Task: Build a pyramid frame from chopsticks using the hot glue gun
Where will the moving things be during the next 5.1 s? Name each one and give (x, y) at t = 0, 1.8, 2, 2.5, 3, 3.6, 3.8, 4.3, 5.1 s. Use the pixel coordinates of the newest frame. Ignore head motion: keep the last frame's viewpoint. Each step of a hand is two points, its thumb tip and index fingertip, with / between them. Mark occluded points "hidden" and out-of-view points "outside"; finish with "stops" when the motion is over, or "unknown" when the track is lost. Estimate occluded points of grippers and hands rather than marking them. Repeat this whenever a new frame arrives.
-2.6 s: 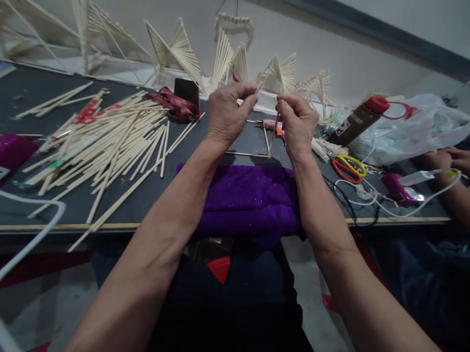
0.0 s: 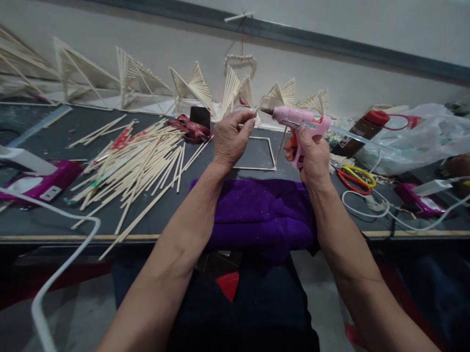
pink hot glue gun: (300, 123) (289, 142) (286, 147) stops
left hand: (251, 121)/(256, 119) (256, 126)/(261, 127) (257, 127)/(262, 128) (261, 129)/(266, 130) (265, 131)/(270, 132) stops
right hand: (301, 121)/(292, 136) (286, 143)/(288, 152) (294, 138)/(291, 142) (278, 120)/(277, 123) (278, 124)/(275, 124) (274, 125)/(271, 126) stops

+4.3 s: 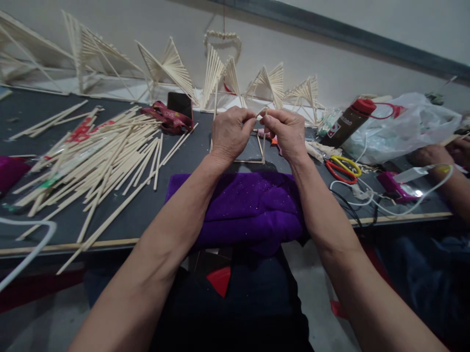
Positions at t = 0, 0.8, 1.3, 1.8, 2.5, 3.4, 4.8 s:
left hand: (252, 118)/(256, 122) (250, 119)/(255, 123) (257, 119)/(258, 118) (264, 117)/(255, 124) (255, 115)/(257, 118) (255, 116)/(257, 121) (266, 105)/(266, 109)
right hand: (261, 111)/(257, 115) (259, 113)/(256, 115) (260, 115)/(256, 117) (262, 125)/(256, 125) (258, 123)/(254, 122) stops

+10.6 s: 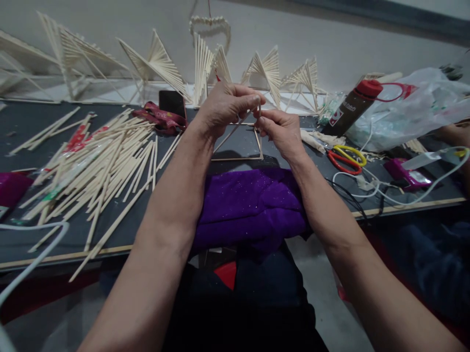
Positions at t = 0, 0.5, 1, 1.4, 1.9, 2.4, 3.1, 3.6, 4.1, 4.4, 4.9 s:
left hand: (268, 99)/(261, 103) (265, 100)/(261, 103) (262, 102)/(261, 105) (263, 102)/(260, 106) (263, 101)/(262, 105) (259, 102)/(262, 107) (254, 89)/(253, 101) (142, 63)/(164, 105) (168, 108)/(182, 122) (186, 117)/(197, 128) (187, 117)/(194, 129)
right hand: (254, 116)/(249, 114) (254, 116)/(249, 116) (253, 116)/(251, 117) (254, 117)/(251, 118) (255, 115)/(251, 118) (255, 116)/(251, 119) (252, 117)/(251, 119) (299, 87)/(286, 106) (189, 193)/(191, 192) (191, 191)/(194, 188) (190, 189)/(195, 187)

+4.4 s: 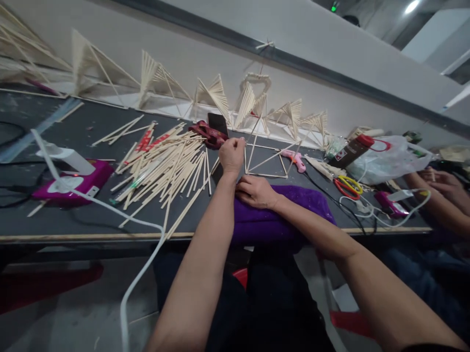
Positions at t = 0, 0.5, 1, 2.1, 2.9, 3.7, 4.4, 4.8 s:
pair of wooden chopsticks: hidden hidden hidden (203, 188) (217, 162) (224, 162) (227, 129) (241, 124)
left hand: (241, 138)/(246, 146) (240, 138)/(243, 147) (246, 145)/(245, 157) (186, 211)/(183, 208) (217, 162)/(213, 164) (219, 167)/(219, 165) (233, 146)/(236, 143) (239, 139)/(244, 139)

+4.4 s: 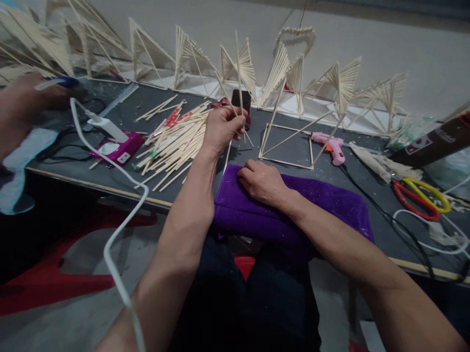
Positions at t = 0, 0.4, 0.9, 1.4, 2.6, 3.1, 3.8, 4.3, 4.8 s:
pair of wooden chopsticks: (236, 101) (254, 94) (243, 110) (246, 106) (245, 103) (245, 101) (251, 109) (252, 93) (279, 105)
left hand: (242, 122)/(248, 119) (252, 114)/(259, 114) (248, 126)/(254, 122) (249, 123)/(255, 121) (250, 124)/(251, 122) (249, 124)/(253, 119) (253, 131)/(256, 128) (265, 123)/(266, 123) (281, 145)/(282, 142)
right hand: (241, 177)/(242, 177) (241, 178)/(242, 178) (242, 176)/(242, 177) (243, 177)/(242, 177) (242, 178)/(242, 179) (241, 177)/(242, 179) (242, 178)/(242, 178) (266, 126)/(260, 129) (279, 88)/(281, 105)

